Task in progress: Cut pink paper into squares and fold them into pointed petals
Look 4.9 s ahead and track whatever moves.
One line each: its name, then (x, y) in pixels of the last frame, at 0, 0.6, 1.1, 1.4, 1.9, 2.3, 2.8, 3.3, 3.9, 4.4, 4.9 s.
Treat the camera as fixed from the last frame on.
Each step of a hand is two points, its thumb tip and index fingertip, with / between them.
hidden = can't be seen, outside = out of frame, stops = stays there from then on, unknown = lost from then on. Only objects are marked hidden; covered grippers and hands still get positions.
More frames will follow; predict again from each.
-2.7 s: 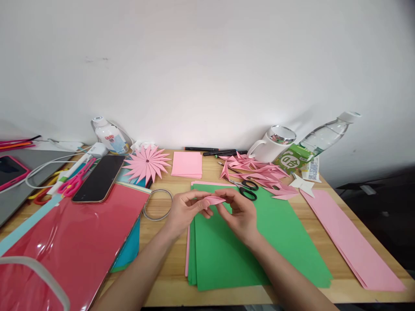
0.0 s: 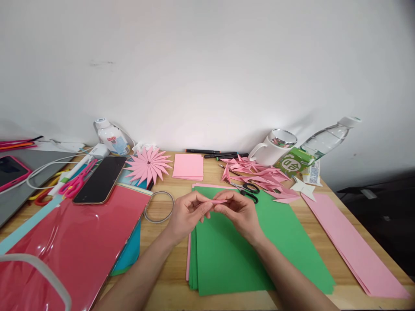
left hand: (215, 203)/(213, 207) (215, 206)/(209, 212) (218, 205)/(219, 207) (217, 208)/(218, 209) (215, 202)/(219, 200) (216, 203)/(218, 201) (214, 203)/(213, 204) (214, 205)/(211, 201) (217, 205)/(216, 198) (214, 200)/(210, 203) (216, 204)/(213, 208)
right hand: (216, 207)/(218, 202) (223, 199)/(215, 205) (220, 200)/(220, 200) (217, 207)/(218, 205) (219, 202)/(221, 195) (218, 200)/(221, 193) (214, 205)/(218, 192) (216, 202)/(221, 185) (217, 201)/(219, 176) (215, 203)/(213, 188) (215, 203)/(217, 196)

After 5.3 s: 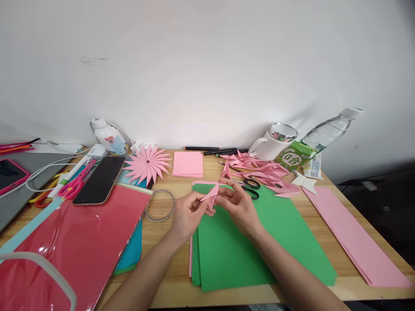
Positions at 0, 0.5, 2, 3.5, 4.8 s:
folded pink paper petal: (211, 196) (212, 195) (214, 194) (212, 200) (214, 210)
left hand: (213, 200)/(212, 203) (210, 201)/(212, 204) (217, 200)/(212, 200) (225, 213)/(216, 224) (214, 213)/(213, 221)
right hand: (217, 198)/(220, 183) (217, 198)/(219, 181) (217, 194)/(217, 190) (212, 201)/(212, 202) (225, 197)/(217, 197)

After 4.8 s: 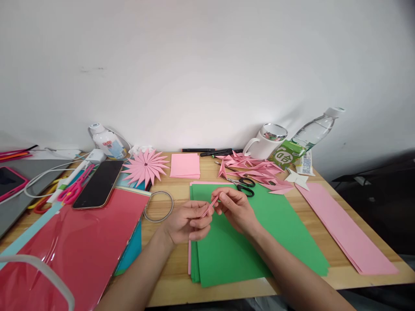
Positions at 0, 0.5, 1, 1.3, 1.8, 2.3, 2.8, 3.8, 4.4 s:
folded pink paper petal: (210, 207) (208, 207) (211, 207) (211, 207) (201, 187) (194, 190) (192, 187) (198, 194) (199, 195)
black-handled scissors: (241, 184) (241, 184) (241, 184) (241, 184) (238, 184) (235, 190) (212, 193) (210, 199) (210, 198)
left hand: (210, 211)/(210, 218) (208, 210)/(204, 219) (210, 210)/(209, 220) (210, 208)/(209, 219) (202, 192)/(205, 193) (198, 191)/(197, 193) (195, 187)/(194, 189) (199, 189)/(201, 192) (200, 188)/(201, 194)
right hand: (220, 195)/(212, 196) (222, 192)/(213, 198) (222, 193)/(214, 197) (219, 194)/(211, 195) (245, 188)/(236, 181) (241, 192)/(231, 179) (208, 205)/(205, 182) (215, 203)/(201, 189) (216, 201)/(201, 189)

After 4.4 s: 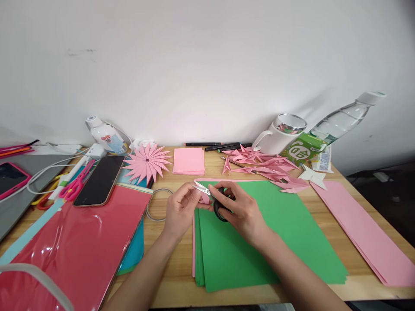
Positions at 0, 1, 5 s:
black-handled scissors: (216, 199) (224, 191) hidden
left hand: (204, 189)/(205, 194) (203, 188)/(203, 190) (184, 170)/(192, 169)
right hand: (221, 201)/(206, 189) (218, 196)/(219, 179) unknown

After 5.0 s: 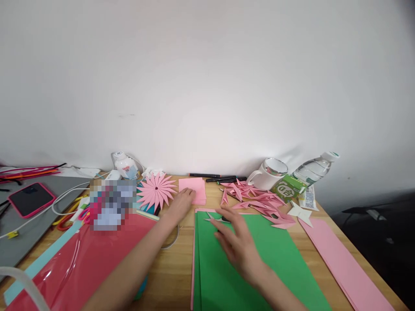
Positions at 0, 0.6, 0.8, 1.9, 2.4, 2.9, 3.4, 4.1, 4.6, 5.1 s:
pink paper square: (193, 189) (191, 184) (195, 198) (186, 207) (183, 208) (190, 214) (192, 218) stops
left hand: (189, 199)/(196, 199) (182, 187)/(183, 189) (185, 198)/(184, 199) (187, 222)/(187, 198) (185, 212)/(183, 201) (189, 215)/(188, 207) (192, 220)/(191, 211) stops

